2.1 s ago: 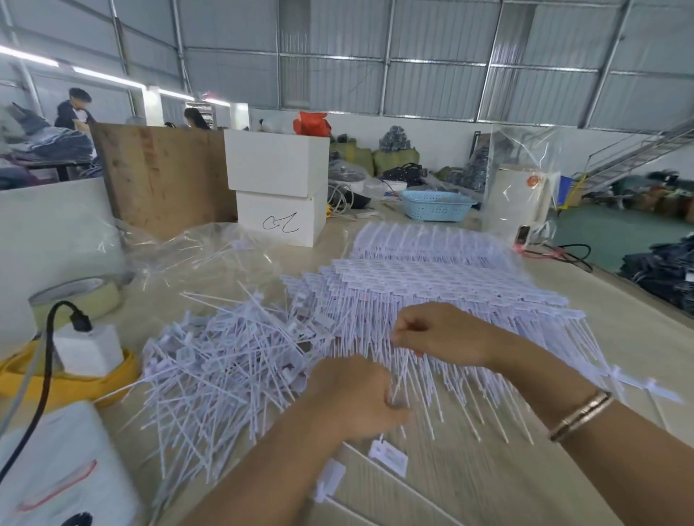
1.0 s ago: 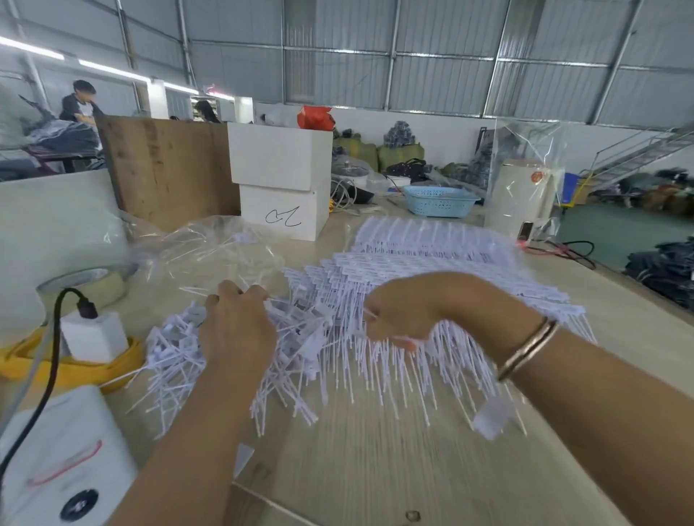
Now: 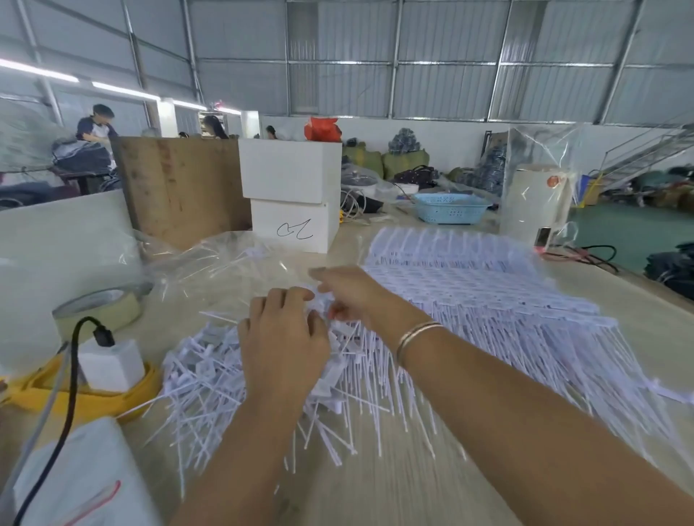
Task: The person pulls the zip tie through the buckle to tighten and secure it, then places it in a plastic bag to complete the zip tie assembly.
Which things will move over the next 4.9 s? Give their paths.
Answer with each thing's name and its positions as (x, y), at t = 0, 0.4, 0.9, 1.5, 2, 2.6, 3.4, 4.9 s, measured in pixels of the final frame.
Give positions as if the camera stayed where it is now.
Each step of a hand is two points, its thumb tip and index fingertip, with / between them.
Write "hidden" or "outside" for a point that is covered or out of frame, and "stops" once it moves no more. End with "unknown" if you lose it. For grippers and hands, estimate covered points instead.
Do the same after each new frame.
strip of joined white zip ties: (477, 312) (477, 312) (477, 312) (477, 312) (477, 312) (475, 293) (495, 342) (498, 325)
left hand: (309, 312)/(308, 294) (379, 335)/(383, 331) (397, 336)/(383, 343) (370, 318)/(359, 315) (371, 315)/(363, 318) (374, 286)/(365, 272) (416, 330)/(421, 344) (413, 326)/(420, 349)
right hand: (308, 270)/(313, 284) (438, 332)/(432, 345) (433, 343)/(434, 328) (434, 348)/(427, 334) (410, 304)/(407, 280) (410, 274)/(403, 257) (416, 346)/(421, 359) (435, 330)/(420, 318)

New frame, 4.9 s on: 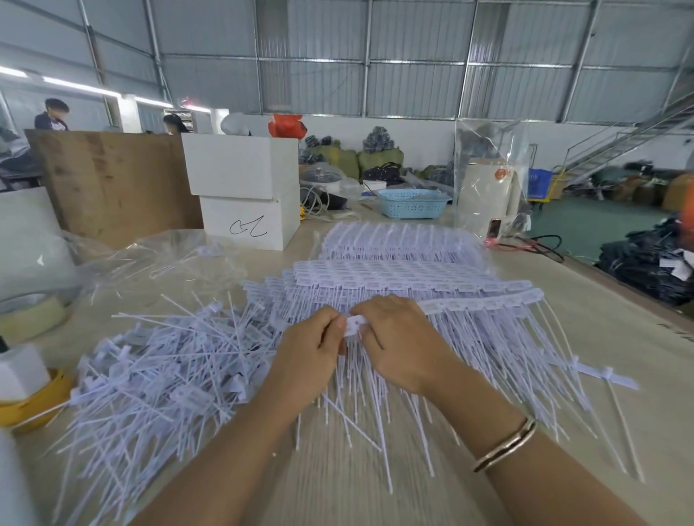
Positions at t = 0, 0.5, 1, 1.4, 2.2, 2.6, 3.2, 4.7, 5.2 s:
strip of joined white zip ties: (432, 312) (432, 319) (440, 325) (432, 320) (422, 339) (422, 345) (416, 349) (395, 343) (408, 360)
white tag zip tie: hidden hidden hidden hidden (328, 359) (261, 330) hidden hidden hidden
left hand: (339, 317)/(343, 339) (331, 309)/(342, 331) (255, 292)/(251, 301) (351, 320)/(348, 343) (328, 299)/(334, 325) (263, 296)/(249, 295) (339, 319)/(339, 333) (320, 307)/(325, 323) (319, 309)/(319, 323)
right hand: (360, 319)/(350, 309) (341, 327)/(345, 331) (367, 323)/(348, 316) (346, 327)/(340, 303) (334, 317)/(330, 334) (353, 329)/(335, 317) (343, 331)/(355, 350) (350, 326)/(349, 337) (336, 330)/(344, 341)

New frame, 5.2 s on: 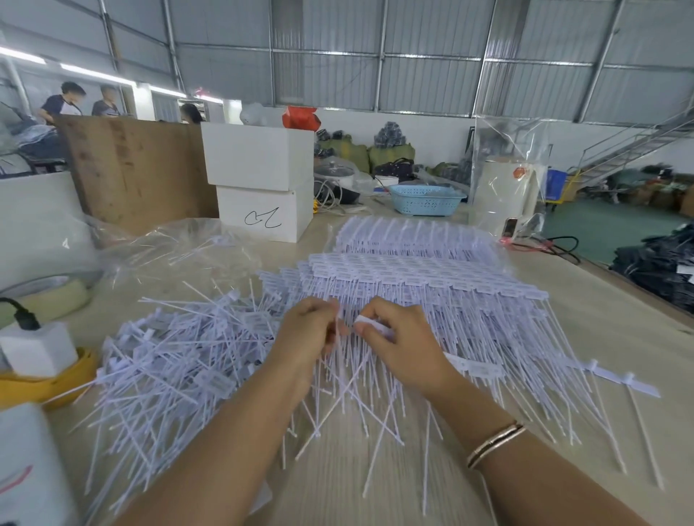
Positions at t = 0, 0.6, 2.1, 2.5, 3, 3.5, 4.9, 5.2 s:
strip of joined white zip ties: (428, 354) (412, 351) (416, 355) (400, 353) (402, 341) (409, 319) (374, 315) (363, 322)
white tag zip tie: (338, 345) (314, 309) hidden hidden hidden hidden hidden hidden
white tag zip tie: hidden hidden hidden hidden (354, 345) (273, 273) hidden hidden
left hand: (338, 300)/(338, 314) (334, 287)/(336, 289) (273, 283)/(268, 273) (352, 319)/(358, 324) (361, 307)/(364, 320) (272, 276)/(279, 262) (340, 296)/(341, 310) (335, 298)/(343, 302)
right hand: (355, 321)/(363, 332) (365, 333)/(349, 284) (376, 328)/(351, 312) (360, 334)/(356, 316) (370, 322)/(374, 340) (395, 309)/(384, 310) (372, 315)/(378, 313) (364, 320)/(359, 319)

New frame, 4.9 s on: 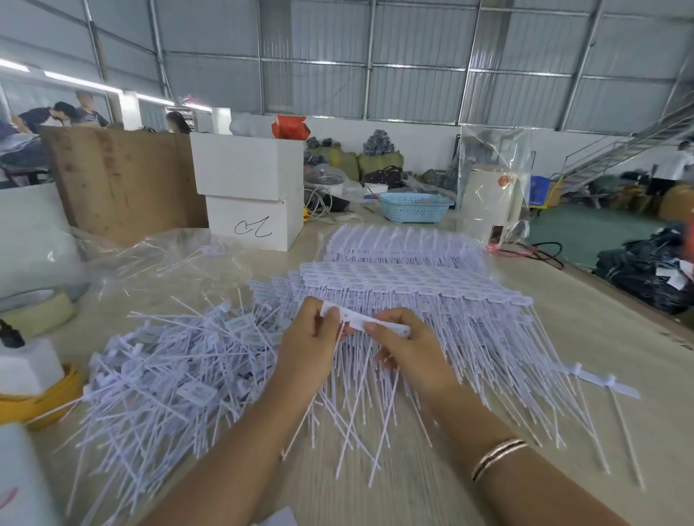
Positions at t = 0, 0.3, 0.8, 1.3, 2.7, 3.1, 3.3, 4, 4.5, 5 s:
strip of joined white zip ties: (367, 324) (355, 331) (351, 333) (366, 333) (357, 339) (369, 314) hidden hidden hidden hidden
white tag zip tie: hidden hidden (332, 319) (256, 269) hidden hidden hidden hidden hidden hidden
white tag zip tie: hidden hidden hidden hidden (293, 311) (346, 317) (298, 289) hidden hidden hidden
left hand: (332, 306)/(334, 320) (327, 308)/(336, 312) (345, 312)/(344, 327) (257, 277)/(270, 260) (302, 298)/(303, 313) (361, 328)/(362, 318) (310, 296)/(305, 273) (328, 316)/(330, 314) (321, 312)/(323, 295) (295, 280)/(330, 303)
right hand: (364, 324)/(370, 322) (356, 330)/(352, 328) (344, 337)/(345, 349) (360, 331)/(343, 327) (338, 330)/(351, 351) (360, 318)/(360, 305) (364, 315)/(361, 297) (373, 293)/(374, 278) (375, 274)/(370, 265) (363, 314)/(358, 301)

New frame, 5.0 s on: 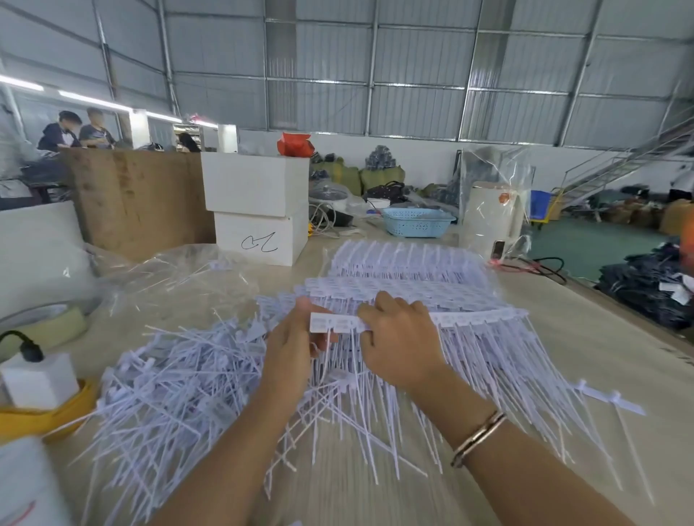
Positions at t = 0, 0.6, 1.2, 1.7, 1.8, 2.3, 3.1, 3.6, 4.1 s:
strip of joined white zip ties: (421, 321) (421, 303) (416, 302) (460, 290) (460, 288) (450, 285) (434, 277) (470, 282) (465, 290)
white tag zip tie: hidden hidden (315, 288) (274, 273) hidden hidden hidden hidden hidden
white tag zip tie: hidden hidden hidden hidden hidden hidden (326, 319) (271, 312) hidden
left hand: (304, 297)/(337, 318) (335, 307)/(340, 300) (329, 274)/(336, 290) (278, 272)/(288, 264) (272, 284)/(269, 264) (326, 283)/(330, 266) (315, 285)/(327, 296) (282, 310)/(266, 303) (332, 298)/(337, 309)
right hand: (369, 329)/(364, 317) (363, 296)/(348, 282) (337, 286)/(341, 298) (376, 271)/(360, 270) (371, 276)/(356, 270) (361, 293)/(339, 256) (346, 289)/(348, 302) (368, 284)/(342, 255) (345, 302)/(351, 294)

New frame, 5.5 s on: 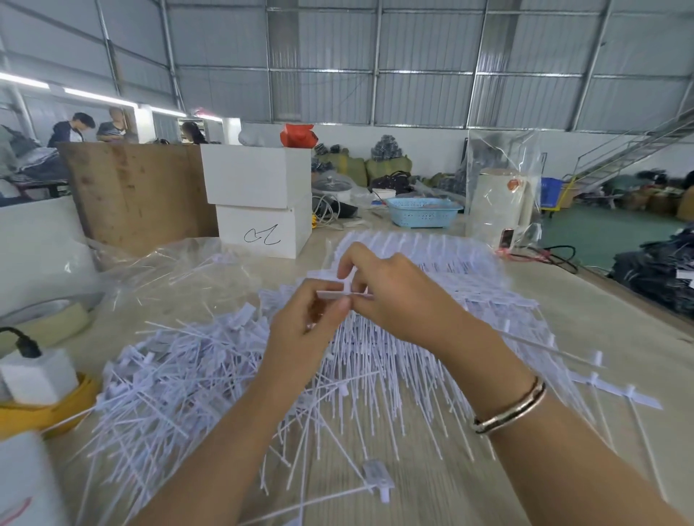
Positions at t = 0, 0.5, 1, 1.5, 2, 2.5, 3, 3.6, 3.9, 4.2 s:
strip of joined white zip ties: (461, 314) (451, 309) (457, 292) (452, 306) (438, 298) (451, 285) (442, 304) (419, 301) (424, 293) (446, 276)
white tag zip tie: hidden (320, 301) (294, 299) hidden hidden hidden hidden hidden hidden hidden
white tag zip tie: hidden hidden hidden hidden (330, 306) (294, 309) (288, 306) hidden hidden hidden
white tag zip tie: hidden hidden hidden hidden hidden hidden hidden (324, 307) (329, 305) (255, 297)
left hand: (350, 294)/(351, 294) (339, 284)/(339, 297) (269, 268)/(284, 279) (347, 293)/(347, 273) (354, 293)/(359, 294) (278, 273)/(295, 280) (288, 294)/(281, 276) (349, 288)/(347, 282) (306, 275)/(323, 284) (226, 267)/(246, 264)
right hand: (338, 295)/(337, 271) (342, 290)/(355, 303) (349, 265)/(348, 273) (372, 292)/(340, 274) (349, 287)/(364, 301) (350, 265)/(365, 283) (377, 285)/(341, 274) (338, 286)/(354, 301) (333, 279)/(339, 289) (363, 247)/(369, 262)

